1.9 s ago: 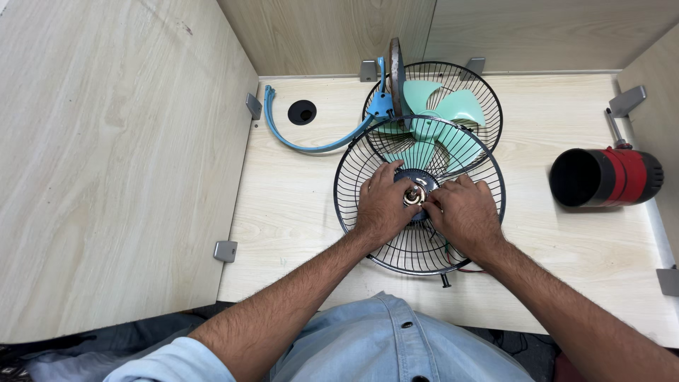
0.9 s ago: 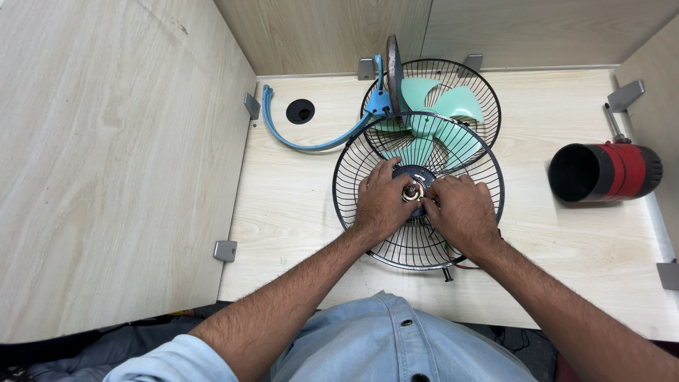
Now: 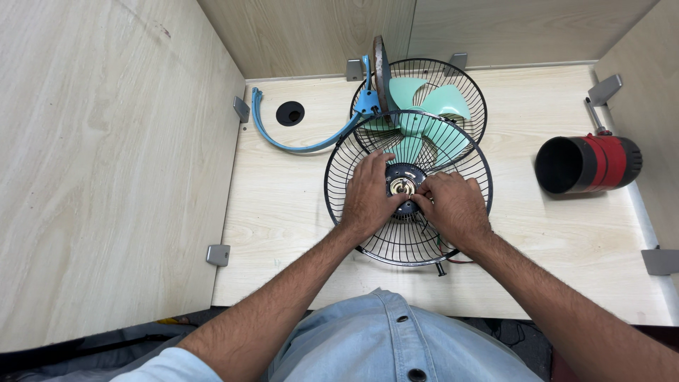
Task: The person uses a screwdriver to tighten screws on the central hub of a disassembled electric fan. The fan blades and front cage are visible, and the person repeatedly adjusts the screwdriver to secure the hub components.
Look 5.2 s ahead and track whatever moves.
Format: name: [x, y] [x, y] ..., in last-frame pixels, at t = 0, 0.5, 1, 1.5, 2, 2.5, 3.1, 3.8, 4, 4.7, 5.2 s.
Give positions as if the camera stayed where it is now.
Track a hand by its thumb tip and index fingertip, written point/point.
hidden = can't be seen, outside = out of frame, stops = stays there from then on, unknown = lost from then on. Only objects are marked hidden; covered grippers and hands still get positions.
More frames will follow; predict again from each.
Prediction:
black-handled screwdriver: hidden [479, 246] [470, 242] [487, 228] [541, 197] [547, 173] [520, 161] [447, 159] [449, 157] [511, 181] [490, 198]
left hand: [408, 197]/[389, 155] [391, 197]/[385, 178] [388, 200]/[382, 178] [389, 201]/[381, 170] [431, 188]/[421, 161] [471, 145]/[465, 106] [449, 162]/[453, 152] [435, 165]/[444, 171] [433, 165]/[445, 169] [383, 188]/[370, 155] [389, 205]/[375, 173]
right hand: [415, 205]/[426, 200] [458, 163]/[460, 159] [474, 265]/[488, 250] [506, 249]/[512, 243] [554, 213]/[556, 222] [565, 191]/[560, 202] [485, 183]/[502, 188] [443, 177]/[451, 179] [444, 173]/[451, 175] [493, 194]/[498, 204] [473, 201]/[474, 211]

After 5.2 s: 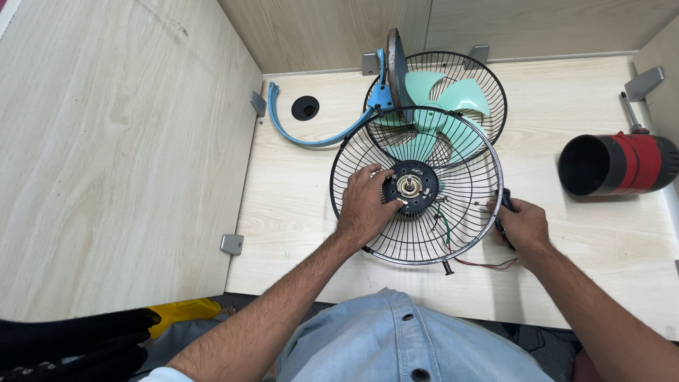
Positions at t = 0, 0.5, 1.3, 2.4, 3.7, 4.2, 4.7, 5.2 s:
black-handled screwdriver: [505, 204] [487, 146] [434, 139] [406, 135] [401, 132] [407, 134] [400, 136] [399, 135]
left hand: [400, 208]/[386, 174] [398, 191]/[393, 175] [394, 183]/[392, 178] [394, 184]/[394, 181] [412, 217]/[390, 165] stops
right hand: [488, 205]/[490, 216] [499, 176]/[510, 153] [442, 138]/[460, 102] [405, 153]/[407, 137] [396, 158]/[393, 143] [402, 159]/[397, 145] [389, 161]/[390, 142] [390, 157]/[403, 138]

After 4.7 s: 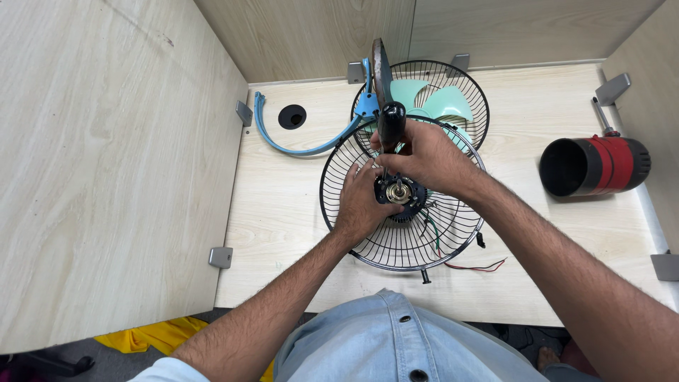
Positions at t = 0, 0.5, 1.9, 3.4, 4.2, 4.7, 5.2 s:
right hand: [379, 160]/[379, 142] [379, 157]/[392, 138] [381, 157]/[391, 144] [384, 158]/[393, 140] [379, 162]/[377, 147] stops

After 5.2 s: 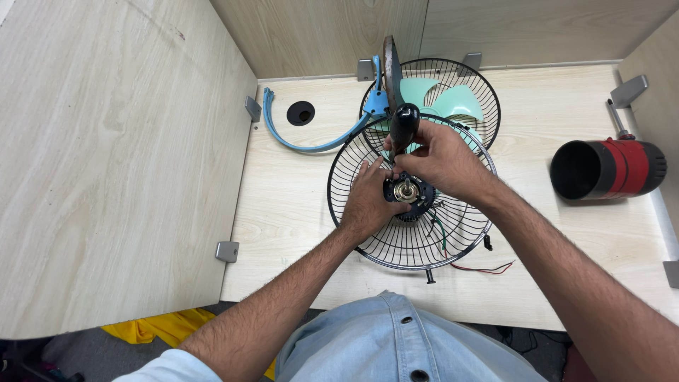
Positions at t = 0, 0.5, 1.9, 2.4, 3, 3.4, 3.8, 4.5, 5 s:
black-handled screwdriver: [402, 136] [400, 132] [390, 137] [388, 138] [393, 136] [389, 136] [383, 137] [395, 140] [392, 135]
left hand: [410, 211]/[390, 179] [410, 211]/[390, 176] [409, 212]/[393, 173] [410, 211]/[394, 170] [408, 211]/[393, 168] [408, 211]/[391, 175] [408, 211]/[392, 176] [396, 210]/[385, 175] [393, 209]/[382, 175]
right hand: [395, 161]/[391, 146] [393, 159]/[386, 138] [385, 164]/[379, 146] [385, 163]/[377, 151] [389, 161]/[382, 148] [388, 164]/[380, 148] [385, 162]/[382, 155] [391, 164]/[384, 151] [387, 160]/[380, 148]

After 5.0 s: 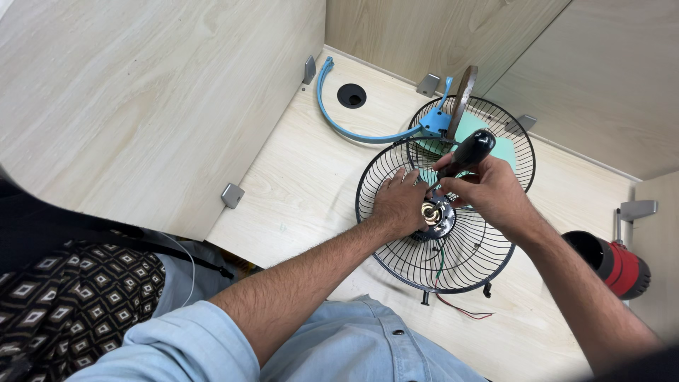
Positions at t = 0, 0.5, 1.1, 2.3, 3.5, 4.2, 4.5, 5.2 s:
black wire fan cage with motor hub: [435, 215] [439, 215] [447, 210] [446, 215] stops
black-handled screwdriver: [458, 162] [453, 160] [465, 153] [443, 157] [448, 155] [442, 161] [442, 163] [450, 159]
left hand: [426, 231]/[422, 196] [429, 232]/[426, 193] [445, 228]/[426, 190] [444, 231]/[429, 187] stops

